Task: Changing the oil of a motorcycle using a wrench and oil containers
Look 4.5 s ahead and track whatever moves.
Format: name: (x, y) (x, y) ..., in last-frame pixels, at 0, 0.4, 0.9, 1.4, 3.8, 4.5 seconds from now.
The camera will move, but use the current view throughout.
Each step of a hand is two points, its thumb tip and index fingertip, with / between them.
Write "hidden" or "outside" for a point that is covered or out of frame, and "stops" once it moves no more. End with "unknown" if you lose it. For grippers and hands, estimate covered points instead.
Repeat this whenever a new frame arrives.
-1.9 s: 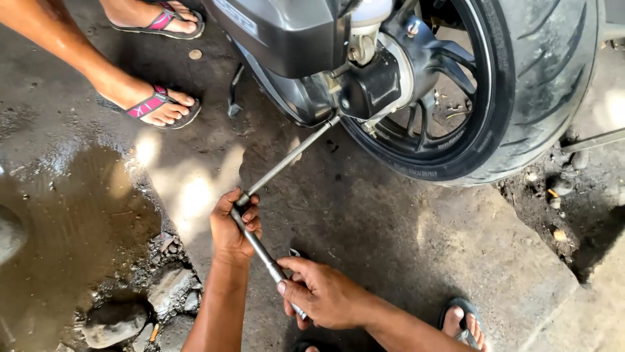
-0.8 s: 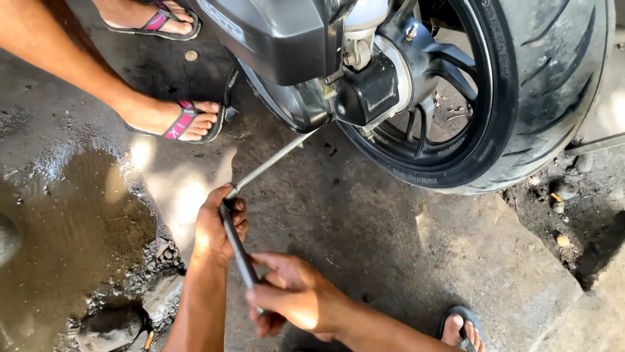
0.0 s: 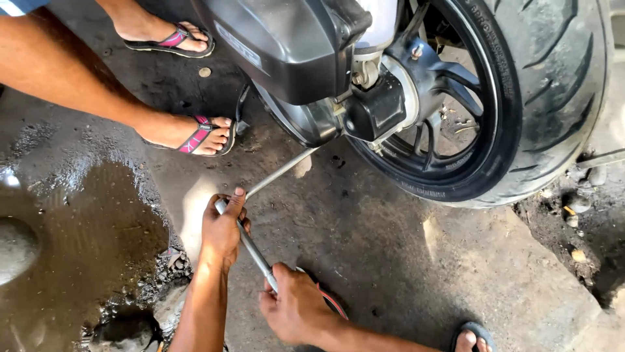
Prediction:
ratchet wrench with long extension: (244, 198) (246, 195) (241, 200) (225, 267) hidden (269, 313)
left hand: (239, 187)/(232, 204) (241, 190)/(231, 203) (240, 188)/(235, 198) (219, 263)/(213, 267) (193, 152)/(195, 163) (215, 166)/(219, 113)
right hand: (260, 290)/(270, 289) (271, 290)/(273, 286) (263, 290)/(273, 282) (310, 259)/(311, 223) unknown

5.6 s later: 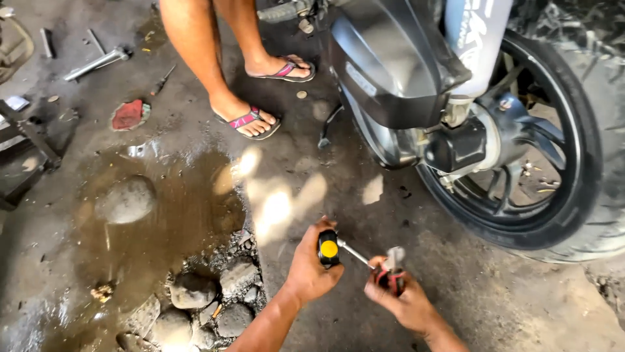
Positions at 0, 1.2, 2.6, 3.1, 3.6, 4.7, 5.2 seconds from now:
red-handled cutting pliers: (392, 273) (382, 242) (373, 259) (370, 266) (367, 264) (387, 300) (387, 300)
black oil bottle with yellow nozzle: (328, 248) (336, 253) (325, 251) (323, 249) (328, 249) (404, 193) (404, 188)
left hand: (335, 264)/(335, 227) (346, 255)/(353, 239) (331, 260)/(331, 238) (345, 244)/(331, 233) (340, 249)/(334, 235) (430, 217)/(406, 170) (422, 202)/(394, 181)
right hand: (371, 289)/(372, 266) (413, 254)/(379, 212) (382, 273)/(376, 251) (378, 290)/(372, 241) (372, 284)/(364, 238) (387, 223)/(390, 234) (394, 209)/(397, 201)

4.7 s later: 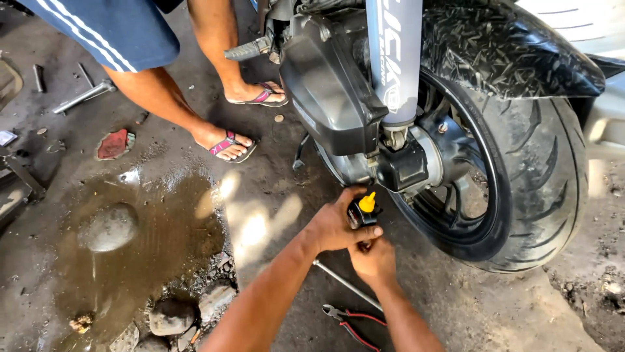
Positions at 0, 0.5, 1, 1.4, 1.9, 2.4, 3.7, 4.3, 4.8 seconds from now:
black oil bottle with yellow nozzle: (362, 212) (367, 206) (362, 200) (369, 194) stops
left hand: (380, 234)/(361, 190) (381, 219)/(357, 200) (376, 211)/(353, 199) (374, 207)/(359, 193) (365, 216)/(352, 195) (355, 224)/(351, 199) (362, 217)/(347, 204) (364, 217)/(353, 201) (357, 222)/(353, 201)
right hand: (352, 240)/(356, 251) (360, 226)/(364, 218) (359, 227)/(363, 219) (367, 218)/(368, 215) (368, 205)/(360, 202) (363, 211)/(355, 206) (358, 197)/(361, 211) (358, 202)/(346, 199) (363, 206)/(361, 210)

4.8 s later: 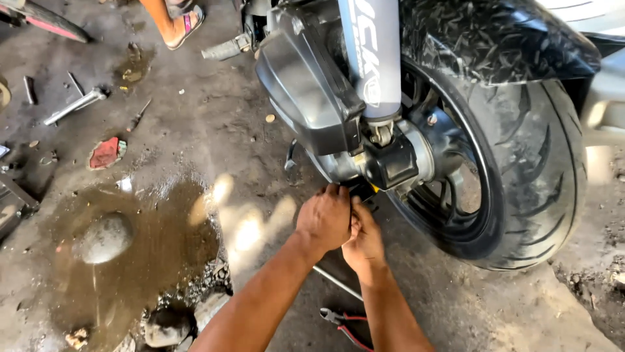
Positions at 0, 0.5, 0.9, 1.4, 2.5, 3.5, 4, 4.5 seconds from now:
left hand: (347, 224)/(342, 202) (351, 222)/(338, 208) (356, 225)/(345, 208) (349, 225)/(343, 207) (351, 216)/(339, 196) (355, 210)/(343, 199) (352, 211)/(342, 201) (366, 201)/(349, 192)
right hand: (354, 206)/(352, 211) (353, 215)/(348, 225) (349, 214)/(344, 219) (348, 199)/(356, 213) (353, 219)/(351, 209) (428, 125)/(450, 115) (431, 183)/(435, 179) (370, 193)/(368, 194)

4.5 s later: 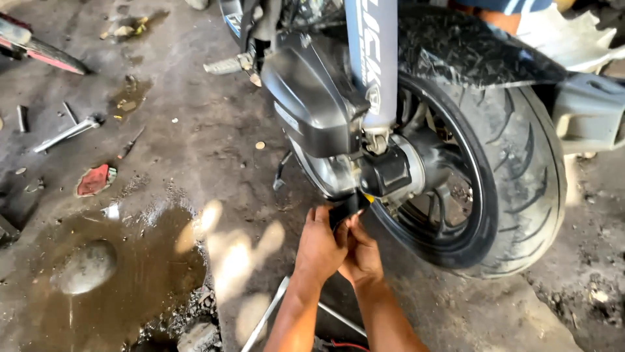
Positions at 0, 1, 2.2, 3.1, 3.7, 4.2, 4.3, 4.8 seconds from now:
black oil bottle with yellow nozzle: (346, 208) (366, 184) (374, 171) (389, 166) (379, 173) (378, 180) (376, 183) (381, 175)
left hand: (346, 225)/(331, 217) (365, 199)/(353, 189) (377, 188)/(362, 172) (383, 189)/(369, 161) (376, 185)/(366, 169) (374, 180)/(368, 187) (367, 175)/(374, 194) (378, 177)/(361, 183)
right hand: (351, 218)/(349, 218) (357, 200)/(357, 198) (363, 187)/(360, 186) (392, 165)/(381, 181) (368, 184)/(367, 192) (379, 191)/(378, 196) (385, 190)/(381, 202) (368, 185)/(372, 197)

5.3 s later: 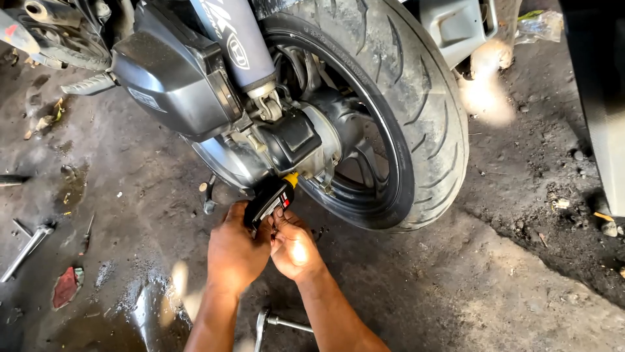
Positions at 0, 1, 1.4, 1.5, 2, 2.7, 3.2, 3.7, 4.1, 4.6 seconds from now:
left hand: (264, 222)/(256, 210) (264, 217)/(250, 201) (266, 212)/(253, 201) (264, 211)/(252, 199) (261, 215)/(245, 201) (264, 212)/(250, 200) (266, 213)/(256, 205) (263, 220)/(257, 197) (269, 217)/(258, 192) (269, 218)/(252, 198)
right hand: (276, 212)/(273, 209) (269, 205)/(274, 211) (266, 201)/(265, 207) (266, 201)/(265, 208) (268, 205)/(268, 212) (268, 202)/(271, 214) (268, 205)/(263, 212) (277, 209)/(266, 214) (266, 217)/(264, 212) (266, 216)/(254, 204)

